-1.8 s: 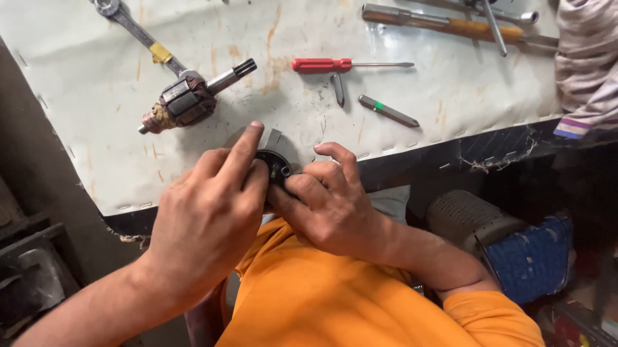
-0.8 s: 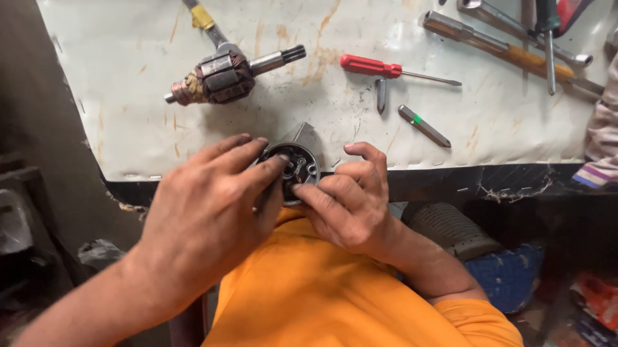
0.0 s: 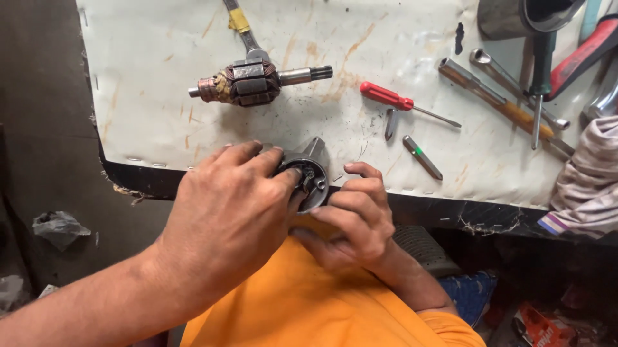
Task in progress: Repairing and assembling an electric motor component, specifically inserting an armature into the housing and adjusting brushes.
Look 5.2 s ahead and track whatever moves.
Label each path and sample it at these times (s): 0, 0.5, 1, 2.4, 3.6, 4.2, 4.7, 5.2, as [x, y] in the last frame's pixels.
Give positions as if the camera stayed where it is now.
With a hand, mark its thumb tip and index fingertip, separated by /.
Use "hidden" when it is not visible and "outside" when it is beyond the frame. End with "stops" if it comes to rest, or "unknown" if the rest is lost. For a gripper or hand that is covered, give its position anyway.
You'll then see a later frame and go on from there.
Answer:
gray metal motor end housing: [303, 181] [302, 188] [311, 207] [307, 183] [314, 183] [312, 182] [311, 179] [301, 178]
motor armature with splined shaft: [252, 83] [252, 83] [281, 107] [351, 207] [346, 209] [342, 210] [333, 216] [332, 217]
left hand: [279, 199]/[276, 189] [281, 217]/[273, 195] [278, 221]/[277, 221] [279, 216]/[279, 208] [290, 216]/[292, 196] [292, 216]/[294, 202] [295, 210]/[290, 202] [295, 202]/[304, 174]
right hand: [297, 224]/[317, 208] [316, 166]/[326, 133] [289, 134]/[270, 79] [350, 231]/[362, 196] [359, 239]/[349, 224] [359, 239]/[347, 220] [337, 246]/[338, 206] [340, 236]/[344, 215]

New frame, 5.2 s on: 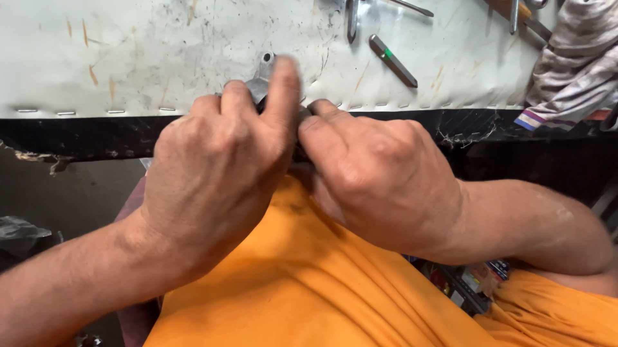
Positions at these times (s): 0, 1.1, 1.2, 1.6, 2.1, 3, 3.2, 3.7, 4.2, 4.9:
gray metal motor end housing: [259, 93] [254, 100] [254, 100] [255, 99] [248, 86] [258, 82] [258, 84] [257, 85] [257, 82] [260, 74]
motor armature with splined shaft: [301, 135] [289, 123] [286, 121] [283, 121] [282, 115] [282, 117] [289, 114] [299, 123] [298, 119] [305, 113]
red-handled screwdriver: [398, 3] [398, 3] [398, 3] [398, 3] [398, 3] [398, 3] [398, 3] outside [398, 132] [360, 130]
left hand: [253, 125]/[262, 85] [257, 146]/[221, 86] [256, 146]/[222, 87] [255, 145]/[222, 84] [265, 124]/[225, 67] [296, 146]/[297, 125] [292, 136]/[296, 119] [291, 126]/[300, 120] [300, 127]/[302, 118] [297, 119]/[312, 111]
right hand: [312, 156]/[316, 127] [286, 160]/[298, 100] [284, 159]/[296, 98] [286, 161]/[291, 96] [283, 154]/[285, 94] [296, 155]/[290, 86] [289, 156]/[300, 99] outside [386, 31]/[412, 29] [356, 57]/[371, 55]

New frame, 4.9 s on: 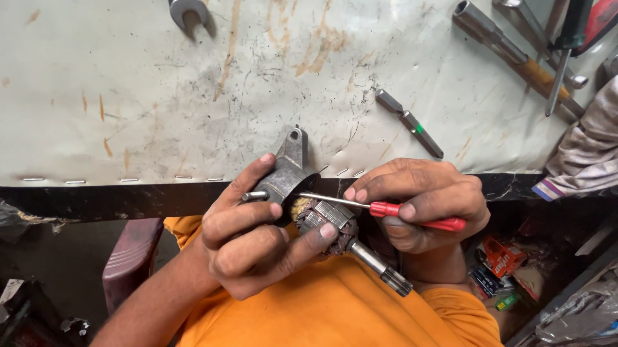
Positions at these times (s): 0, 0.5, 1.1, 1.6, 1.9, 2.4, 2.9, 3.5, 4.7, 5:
red-handled screwdriver: [379, 209] [378, 210] [375, 216] [379, 213] [380, 211] [379, 214] [397, 202] [380, 221] [381, 214] [377, 188]
left hand: [320, 223]/[338, 235] [316, 224]/[339, 231] [320, 221]/[341, 231] [326, 221]/[342, 226] [322, 219]/[343, 224] [323, 217]/[345, 223] [323, 216]/[342, 221] [326, 215]/[348, 220] stops
right hand: [395, 224]/[410, 205] [396, 222]/[406, 206] [368, 220]/[402, 214] [383, 219]/[412, 204] [380, 217]/[410, 197] [381, 225]/[401, 195] [404, 211]/[426, 181] [388, 219]/[405, 202] [396, 221]/[412, 209] [399, 193]/[414, 169]

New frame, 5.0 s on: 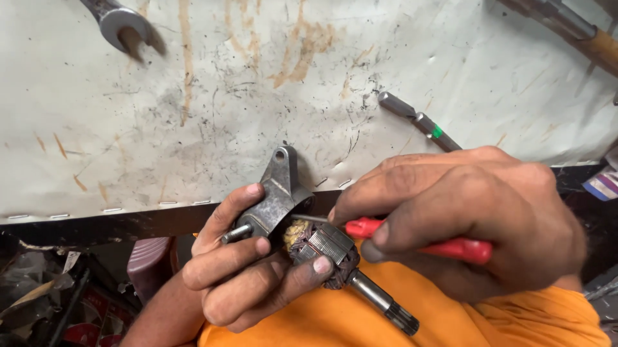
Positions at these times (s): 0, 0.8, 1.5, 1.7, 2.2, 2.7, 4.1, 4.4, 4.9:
gray metal motor end housing: [274, 202] [275, 202] [273, 236] [273, 253] [281, 233] [281, 228] [258, 228] [258, 221] [265, 202]
motor armature with splined shaft: [326, 254] [323, 253] [318, 294] [312, 295] [309, 293] [311, 302] [308, 274] [311, 268] [322, 255]
red-handled screwdriver: [365, 227] [567, 225] [369, 326] [367, 323] [356, 307] [350, 312] [505, 344] [459, 309] [388, 241]
left hand: [314, 244]/[334, 261] [313, 245]/[330, 259] [302, 313]/[285, 285] [277, 312]/[269, 278] [258, 274]/[259, 242] [237, 251]/[227, 259] [284, 254]/[287, 256] [287, 248]/[293, 259] [284, 236]/[295, 238]
right hand: [376, 259]/[397, 230] [543, 249]/[524, 248] [311, 322]/[336, 300] [312, 319]/[334, 303] [319, 303]/[336, 298] [326, 308]/[333, 306] outside/[441, 283] outside/[474, 298] [391, 266]/[401, 228]

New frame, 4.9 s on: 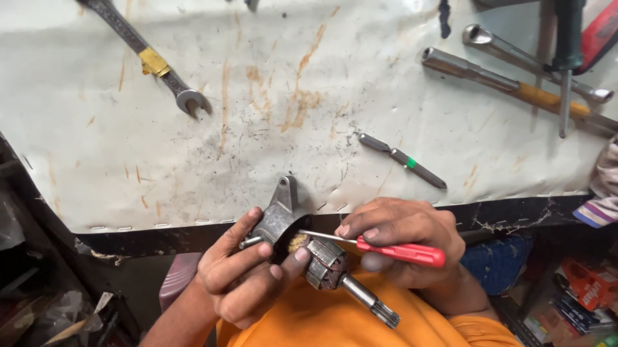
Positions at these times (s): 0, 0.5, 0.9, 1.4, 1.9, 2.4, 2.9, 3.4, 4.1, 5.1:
gray metal motor end housing: [278, 222] [278, 221] [276, 217] [275, 213] [270, 213] [279, 209] [275, 214] [271, 206] [255, 245] [250, 235]
motor armature with splined shaft: [323, 264] [323, 262] [322, 258] [324, 254] [316, 253] [316, 256] [312, 258] [309, 252] [290, 281] [289, 265]
red-handled screwdriver: [365, 243] [358, 240] [347, 243] [347, 237] [344, 234] [345, 243] [350, 244] [345, 240] [345, 259] [338, 229]
left hand: [294, 249]/[301, 250] [298, 246]/[297, 253] [302, 244]/[299, 246] [302, 240]/[283, 254] [289, 237]/[287, 240] [293, 243]/[300, 242] [290, 245]/[294, 238] [289, 234]/[291, 232] [295, 269]/[244, 260] [292, 266]/[267, 251]
right hand: [368, 262]/[374, 233] [350, 252]/[358, 231] [346, 267]/[348, 243] [348, 260]/[348, 236] [347, 255]/[350, 233] [346, 266]/[349, 241] [355, 258]/[351, 235] [347, 260]/[350, 236] [348, 278]/[355, 252] [345, 255]/[354, 220]

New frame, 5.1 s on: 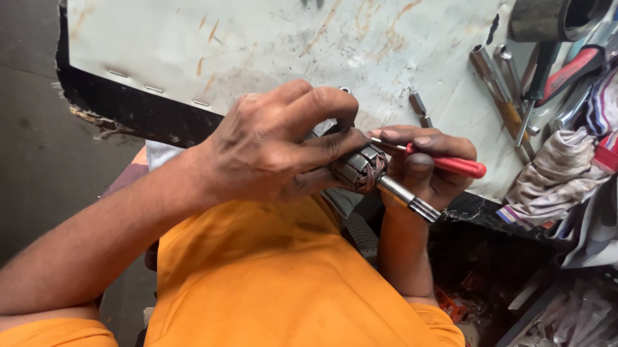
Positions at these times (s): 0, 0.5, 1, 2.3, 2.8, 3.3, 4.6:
gray metal motor end housing: [330, 127] [324, 131] [324, 120] [356, 134] [356, 132] [354, 126] [349, 134]
motor armature with splined shaft: [359, 166] [354, 170] [357, 160] [381, 176] [381, 180] [382, 178] [380, 171]
red-handled screwdriver: [410, 148] [427, 148] [448, 226] [353, 259] [352, 234] [364, 227] [369, 230]
left hand: [344, 176]/[361, 139] [332, 165]/[356, 143] [348, 164]/[360, 132] [351, 181]/[390, 146] [354, 177]/[389, 145] [358, 174]/[389, 142] [360, 173]/[384, 142]
right hand: [420, 165]/[421, 148] [450, 159]/[439, 141] [463, 236]/[472, 218] [353, 253]/[376, 280] [344, 232]/[363, 251] [355, 245]/[378, 251] [364, 236]/[371, 213]

